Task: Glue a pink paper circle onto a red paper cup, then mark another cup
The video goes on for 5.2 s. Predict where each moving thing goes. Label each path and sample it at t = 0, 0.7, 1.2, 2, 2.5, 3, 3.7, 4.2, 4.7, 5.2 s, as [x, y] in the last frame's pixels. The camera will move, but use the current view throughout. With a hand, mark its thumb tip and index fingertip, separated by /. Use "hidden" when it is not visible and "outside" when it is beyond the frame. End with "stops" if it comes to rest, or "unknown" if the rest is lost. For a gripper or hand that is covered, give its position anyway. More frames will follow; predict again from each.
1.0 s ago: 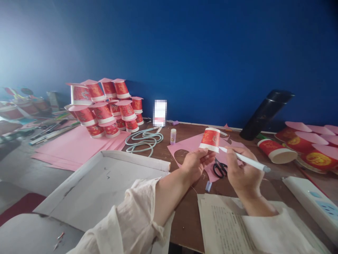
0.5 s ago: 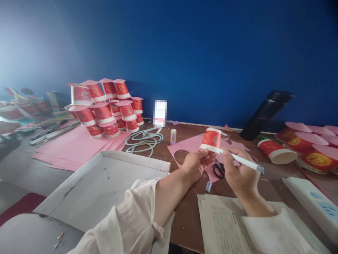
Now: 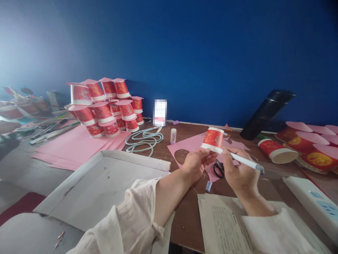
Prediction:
white marker pen: [241, 159] [241, 159] [245, 159] [241, 155] [242, 157] [243, 157] [235, 161] stops
right hand: [225, 150]/[223, 150] [226, 150]/[223, 150] [234, 147]/[231, 140] [223, 148]/[224, 149] [222, 150]/[222, 151] [233, 150]/[228, 141] [219, 152]/[217, 150] stops

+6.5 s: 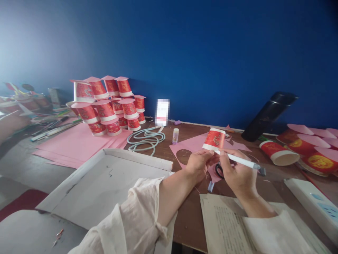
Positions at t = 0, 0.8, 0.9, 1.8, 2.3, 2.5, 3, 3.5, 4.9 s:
red paper cup with white rim: [214, 140] [215, 140] [215, 140] [215, 140] [213, 139] [213, 138] [209, 134] [213, 137] [215, 138]
white marker pen: [238, 159] [241, 160] [241, 160] [238, 159] [248, 160] [247, 159] [245, 161] stops
left hand: [219, 149]/[215, 152] [217, 150]/[214, 153] [217, 150]/[214, 153] [218, 150]/[215, 153] [212, 150]/[214, 150] [211, 149]/[214, 148] [210, 145]/[210, 145] [211, 148]/[213, 149] [213, 149]/[215, 150]
right hand: [222, 152]/[221, 152] [225, 152]/[223, 152] [224, 152]/[223, 151] [223, 151]/[221, 151] [231, 149]/[229, 147] [231, 150]/[228, 147] [229, 151]/[227, 149] stops

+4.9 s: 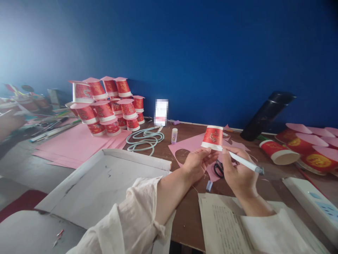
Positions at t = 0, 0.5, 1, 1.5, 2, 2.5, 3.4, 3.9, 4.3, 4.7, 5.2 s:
white marker pen: [241, 160] [241, 160] [248, 159] [244, 157] [240, 157] [239, 164] [231, 163] stops
left hand: [211, 149]/[213, 149] [211, 148]/[211, 150] [208, 148]/[211, 147] [209, 148]/[212, 149] [218, 149]/[217, 151] [211, 149]/[208, 149] unknown
right hand: [225, 150]/[223, 148] [224, 151]/[223, 150] [235, 147]/[231, 142] [223, 150]/[225, 151] [221, 150]/[222, 150] [225, 152]/[220, 145] [218, 153]/[218, 150] stops

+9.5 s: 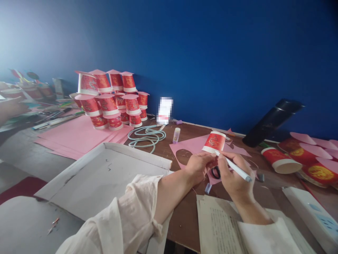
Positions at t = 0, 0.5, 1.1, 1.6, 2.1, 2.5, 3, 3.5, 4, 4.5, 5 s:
white marker pen: [234, 167] [233, 167] [235, 167] [236, 167] [235, 167] [235, 166] [235, 167] [235, 166] [235, 166] [241, 168] [240, 167]
left hand: [219, 154]/[216, 155] [218, 152]/[215, 155] [217, 151]/[214, 154] [218, 152]/[215, 155] [219, 152]/[215, 155] [218, 152]/[214, 155] [217, 152]/[214, 155] [218, 152]/[215, 155] [217, 152]/[214, 155] [214, 152]/[214, 153] [213, 151]/[214, 152]

